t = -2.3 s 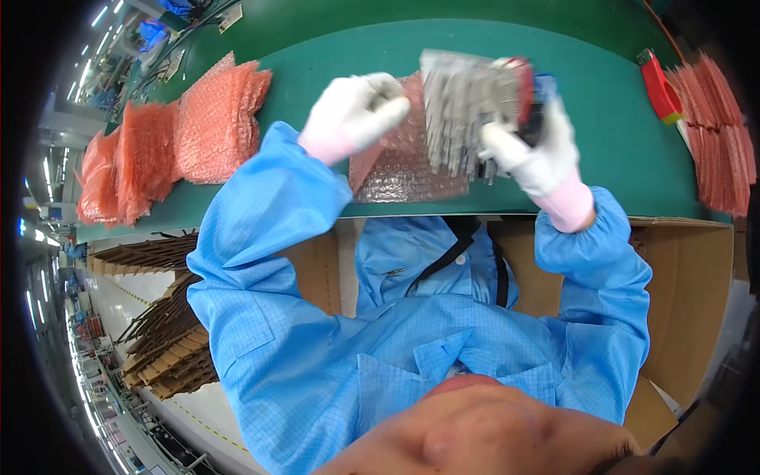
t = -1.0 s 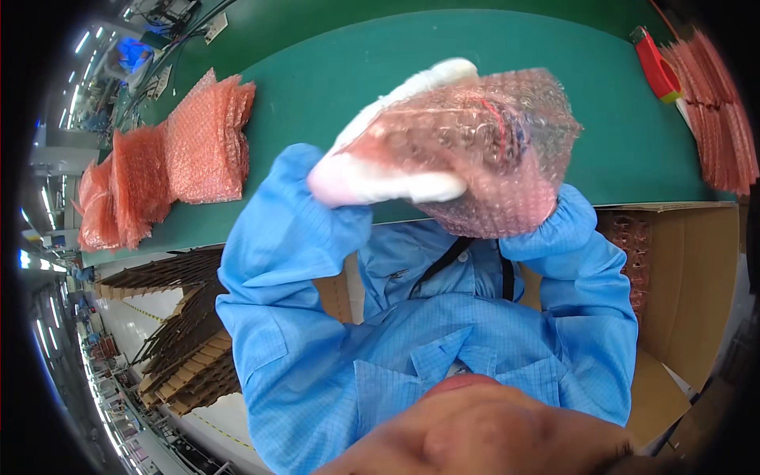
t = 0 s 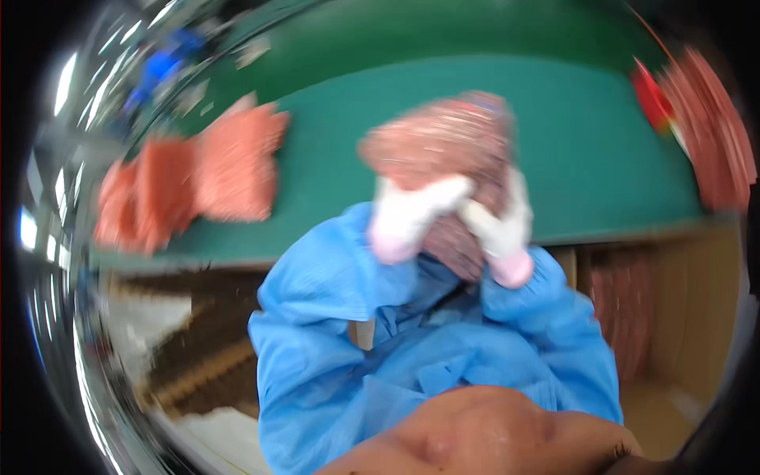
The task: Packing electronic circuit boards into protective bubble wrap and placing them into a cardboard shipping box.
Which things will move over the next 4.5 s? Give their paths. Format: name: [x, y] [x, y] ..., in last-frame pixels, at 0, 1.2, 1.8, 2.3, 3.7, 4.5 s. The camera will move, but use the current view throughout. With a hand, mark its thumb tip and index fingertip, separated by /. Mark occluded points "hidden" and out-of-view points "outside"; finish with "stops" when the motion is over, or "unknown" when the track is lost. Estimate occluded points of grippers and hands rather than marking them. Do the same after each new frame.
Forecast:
circuit board with springs and wires: [252, 51] [252, 51] [252, 51] [252, 51] [256, 51] [438, 179]
left hand: [466, 187]/[459, 136] [313, 58]/[317, 61] [285, 31]/[405, 34] [175, 69]/[186, 75] [216, 28]/[227, 27] outside/[427, 17]

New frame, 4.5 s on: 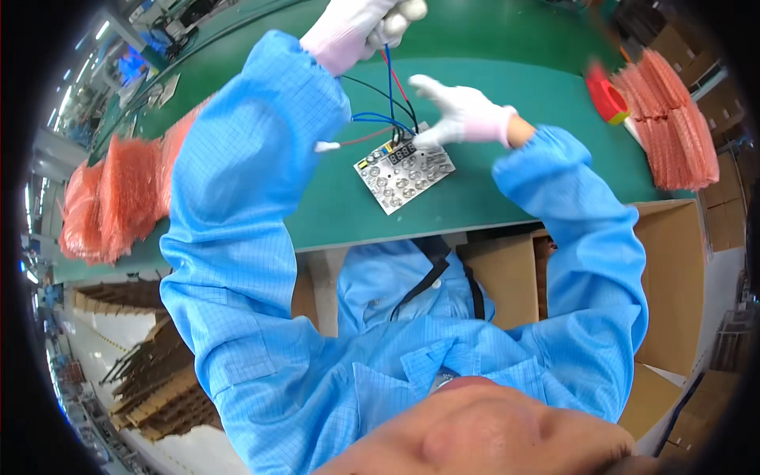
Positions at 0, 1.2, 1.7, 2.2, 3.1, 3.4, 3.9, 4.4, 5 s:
circuit board with springs and wires: [404, 170] [330, 133] [411, 171] [422, 165] [427, 102] [460, 130] [474, 131] [435, 154] [569, 111]
pink bubble wrap bag: [200, 162] [200, 162] [200, 162] [200, 162] [200, 162] [200, 162] [185, 145] [379, 157] [362, 144]
left hand: outside/[405, 9] [312, 120]/[350, 102] [398, 204]/[403, 125] [372, 176]/[360, 91] [416, 151]/[410, 87] [350, 163]/[327, 102] [179, 150]/[178, 147] [388, 158]/[383, 158] [336, 128]/[335, 131]
right hand: [420, 140]/[420, 90] [453, 142]/[436, 100] [439, 183]/[424, 163] [458, 125]/[449, 149] [436, 107]/[422, 84] [475, 126]/[461, 111] [495, 128]/[484, 106] [438, 170]/[451, 131] [585, 111]/[576, 96]

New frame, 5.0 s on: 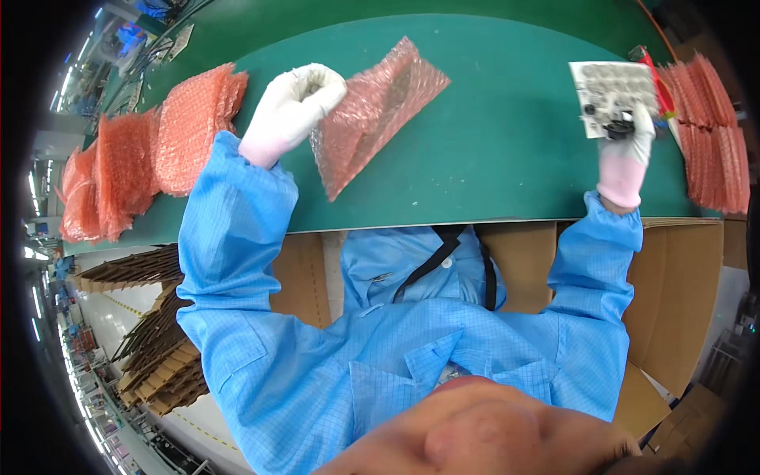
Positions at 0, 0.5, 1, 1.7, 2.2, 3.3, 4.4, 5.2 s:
circuit board with springs and wires: [614, 99] [456, 185] [441, 135] [484, 161] [513, 185] [481, 132] [530, 376] hidden
pink bubble wrap bag: [370, 113] [405, 131] [455, 120] [493, 183] [517, 200] [508, 135] [530, 376] hidden
left hand: [341, 90]/[340, 94] [385, 93]/[390, 104] [448, 234]/[460, 209] [447, 217]/[451, 118] [476, 229]/[520, 101] [465, 157]/[442, 80] [480, 56]/[506, 40] [464, 135]/[487, 116]
right hand: [638, 107]/[629, 87] [467, 174]/[450, 163] [460, 157]/[446, 131] [489, 196]/[485, 145] [499, 206]/[498, 154] [473, 187]/[520, 114] [541, 372]/[549, 372] [473, 409]/[481, 407]

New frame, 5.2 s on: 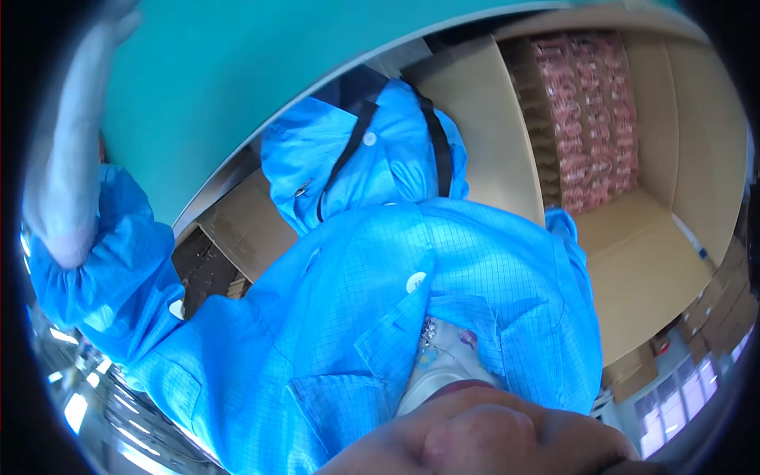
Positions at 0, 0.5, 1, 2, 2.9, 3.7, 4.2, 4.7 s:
left hand: [151, 34]/outside [189, 121]/[196, 71] [168, 85]/[180, 67] [212, 67]/[204, 85] [210, 67]/[199, 89] [208, 74]/[205, 84] [196, 76]/[167, 43] [193, 77]/[170, 53]
right hand: [514, 283]/[524, 279] [530, 133]/[547, 150] [508, 46]/[505, 68] outside outside outside outside outside

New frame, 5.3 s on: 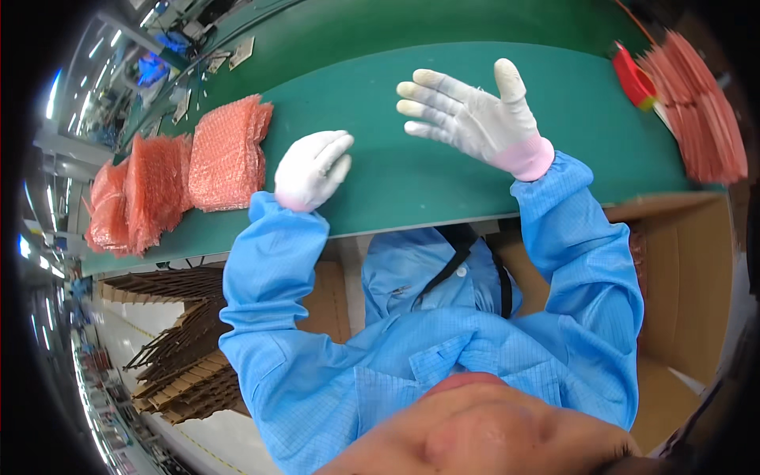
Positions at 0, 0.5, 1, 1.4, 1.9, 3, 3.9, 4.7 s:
circuit board with springs and wires: [242, 52] [242, 52] [242, 52] [242, 52] [242, 52] [409, 137] [337, 130] [357, 122]
right hand: [500, 57]/[417, 78] [596, 139]/[544, 151] [500, 77]/[472, 90] [413, 48]/[419, 66] [416, 82]/[418, 90] [391, 60]/[373, 50] [437, 114]/[445, 81] [420, 83]/[412, 89]

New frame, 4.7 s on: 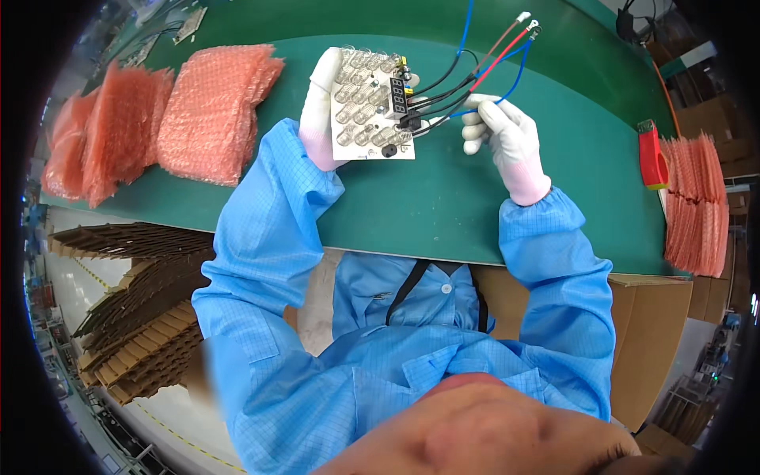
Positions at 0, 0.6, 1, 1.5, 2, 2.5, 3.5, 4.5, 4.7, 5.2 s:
circuit board with springs and wires: [372, 104] [375, 140] [367, 139] [380, 142] [385, 138] [419, 153] [420, 203] [421, 227] [430, 187] [466, 136]
left hand: [332, 54]/[399, 64] [347, 75]/[404, 85] [341, 70]/[404, 81] [360, 77]/[414, 92] [360, 81]/[409, 86] [429, 187]/[455, 119] [434, 244]/[496, 183] [431, 168]/[489, 226] [443, 191]/[459, 188] [479, 195]/[515, 126]
right hand: [483, 105]/[466, 105] [474, 133]/[453, 134] [464, 148]/[446, 154] [456, 157]/[444, 162] [468, 166]/[453, 122] [467, 211]/[462, 172] [491, 223]/[510, 228] [504, 220]/[523, 233] [492, 208]/[503, 184] [514, 152]/[509, 123]

